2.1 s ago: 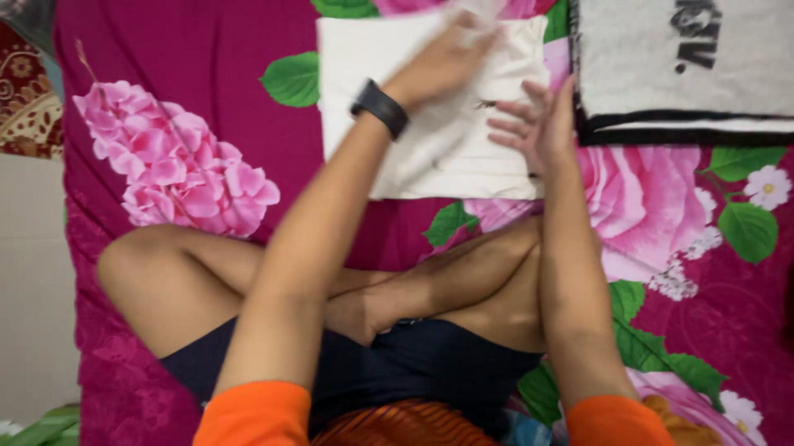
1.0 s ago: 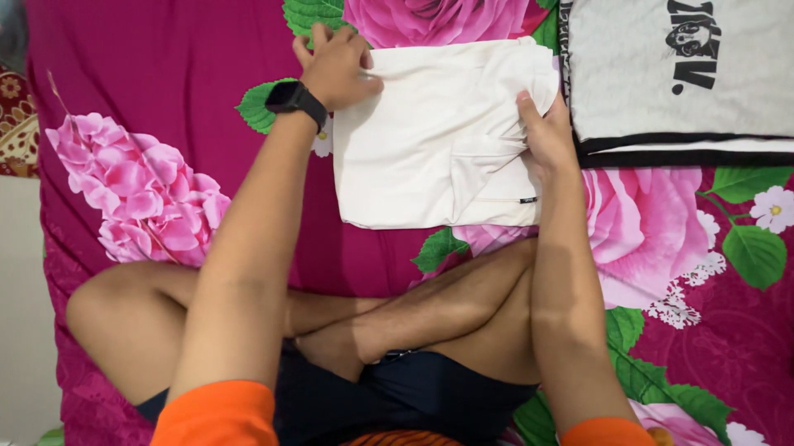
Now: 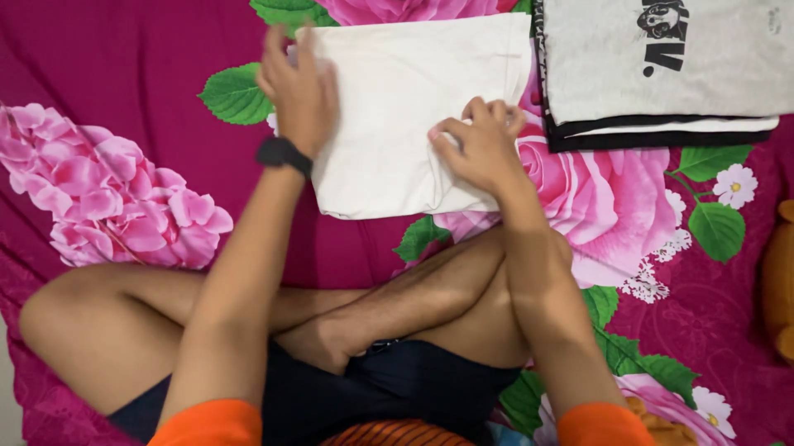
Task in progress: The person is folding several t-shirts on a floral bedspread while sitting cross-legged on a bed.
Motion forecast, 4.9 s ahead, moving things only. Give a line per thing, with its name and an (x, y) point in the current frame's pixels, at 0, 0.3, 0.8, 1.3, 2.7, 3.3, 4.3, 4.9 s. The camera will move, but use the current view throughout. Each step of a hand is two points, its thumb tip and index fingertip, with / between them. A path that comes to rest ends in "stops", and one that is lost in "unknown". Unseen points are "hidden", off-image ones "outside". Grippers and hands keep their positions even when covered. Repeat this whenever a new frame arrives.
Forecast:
cream t-shirt with small black logo: (416, 114) (422, 137) (447, 240) outside (372, 298) (771, 62) (788, 122) (788, 122)
left hand: (334, 78)/(325, 40) (395, 227)/(409, 181) (353, 217)/(367, 197) (296, 288)/(298, 275) (270, 145)/(276, 122) outside (356, 153)/(331, 110) (355, 116)/(298, 62)
right hand: (439, 139)/(443, 125) (508, 140)/(518, 153) (489, 195)/(479, 155) (516, 224)/(516, 212) (454, 116)/(456, 89) outside (406, 151)/(444, 105) (369, 118)/(428, 54)

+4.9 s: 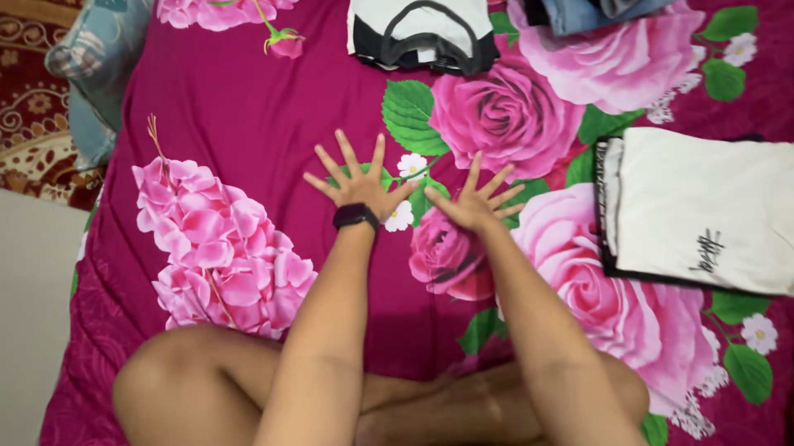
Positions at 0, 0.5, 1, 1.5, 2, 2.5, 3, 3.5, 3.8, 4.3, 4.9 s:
white printed t-shirt with black sleeves: (419, 22) (419, 22) (424, 53) (401, 25) (401, 91) (412, 347) outside outside outside outside outside
left hand: (420, 186)/(380, 134) (399, 88)/(354, 45) (384, 62)/(365, 42) (359, 118)/(345, 89) (383, 219)/(368, 193) (386, 389)/(410, 362) outside outside outside outside outside
right hand: (425, 190)/(481, 151) (424, 104)/(484, 61) (469, 62)/(475, 60) (442, 125)/(449, 123) (401, 251)/(407, 251) (478, 389)/(479, 368) outside outside outside outside outside

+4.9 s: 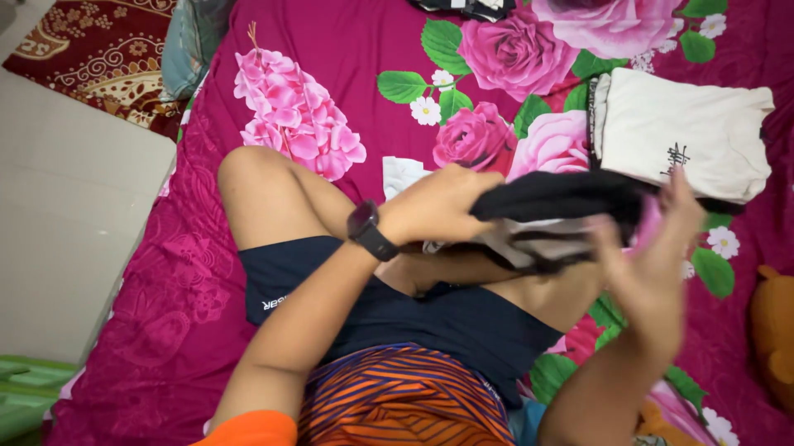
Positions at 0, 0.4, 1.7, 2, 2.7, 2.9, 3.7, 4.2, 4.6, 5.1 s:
white printed t-shirt with black sleeves: (540, 223) (476, 243) (545, 124) (516, 115) (438, 172) (416, 213) (391, 170) (361, 288) (378, 276) (368, 278)
left hand: (498, 225)/(493, 201) (485, 244)/(503, 210) (384, 71)/(387, 59) (340, 46)/(332, 37) (231, 158)/(261, 142) (239, 246)/(275, 226) (179, 141)/(178, 133) (168, 234)/(191, 232) (242, 149)/(226, 130) (278, 162)/(258, 162)
right hand: (590, 222)/(657, 181) (496, 213)/(503, 185) unknown

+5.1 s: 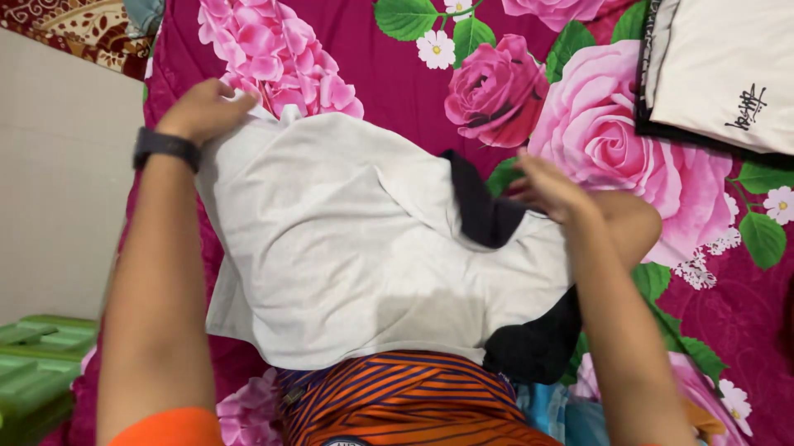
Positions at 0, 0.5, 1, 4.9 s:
white printed t-shirt with black sleeves: (372, 242) (368, 255) (363, 220) (431, 85)
left hand: (255, 100)/(231, 99) (239, 81)/(255, 56) (218, 40)/(222, 4) outside
right hand: (524, 147)/(510, 162) (482, 172)/(486, 167) (503, 195)/(513, 200) (631, 82)/(630, 75)

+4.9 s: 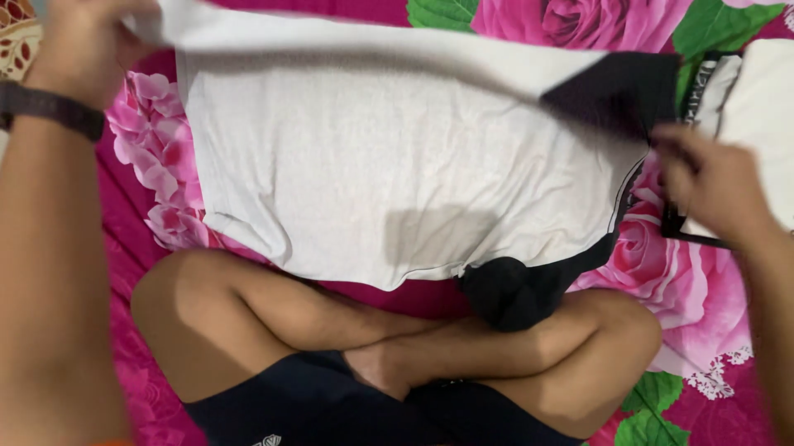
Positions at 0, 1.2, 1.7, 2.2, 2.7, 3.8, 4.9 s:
white printed t-shirt with black sleeves: (403, 155) (405, 143) (395, 123) (391, 103) (380, 104) (374, 91) (396, 99)
left hand: outside (183, 25)/(161, 12) unknown
right hand: (672, 144)/(672, 130) (682, 66)/(696, 57) (658, 33)/(686, 11) (551, 121)/(581, 68) (588, 141)/(584, 120) (619, 54)/(636, 54) (659, 3)/outside

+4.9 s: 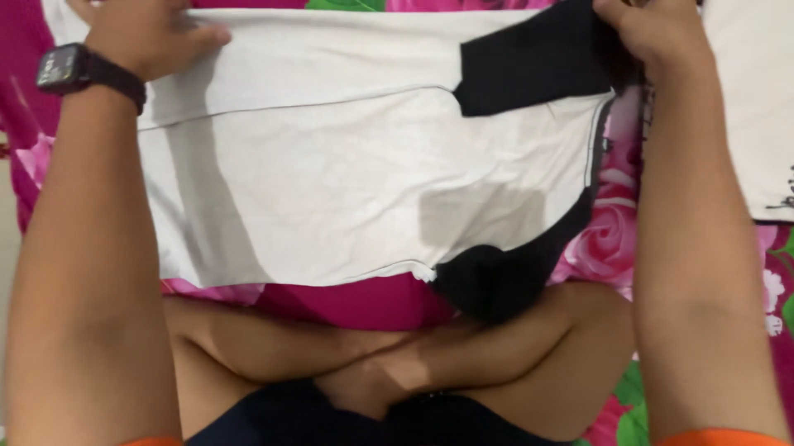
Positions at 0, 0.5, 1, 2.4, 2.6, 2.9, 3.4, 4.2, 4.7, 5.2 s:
white printed t-shirt with black sleeves: (354, 142) (355, 153) (350, 158) (317, 143) (318, 138) (319, 141) (321, 143) (351, 152) stops
right hand: outside outside (580, 92)/(602, 64) (584, 112)/(605, 109) (590, 90)/(625, 72) (560, 55)/(584, 40) (573, 55)/(579, 69) (472, 85)/(482, 37) (470, 75)/(489, 24) (478, 69)/(495, 18)

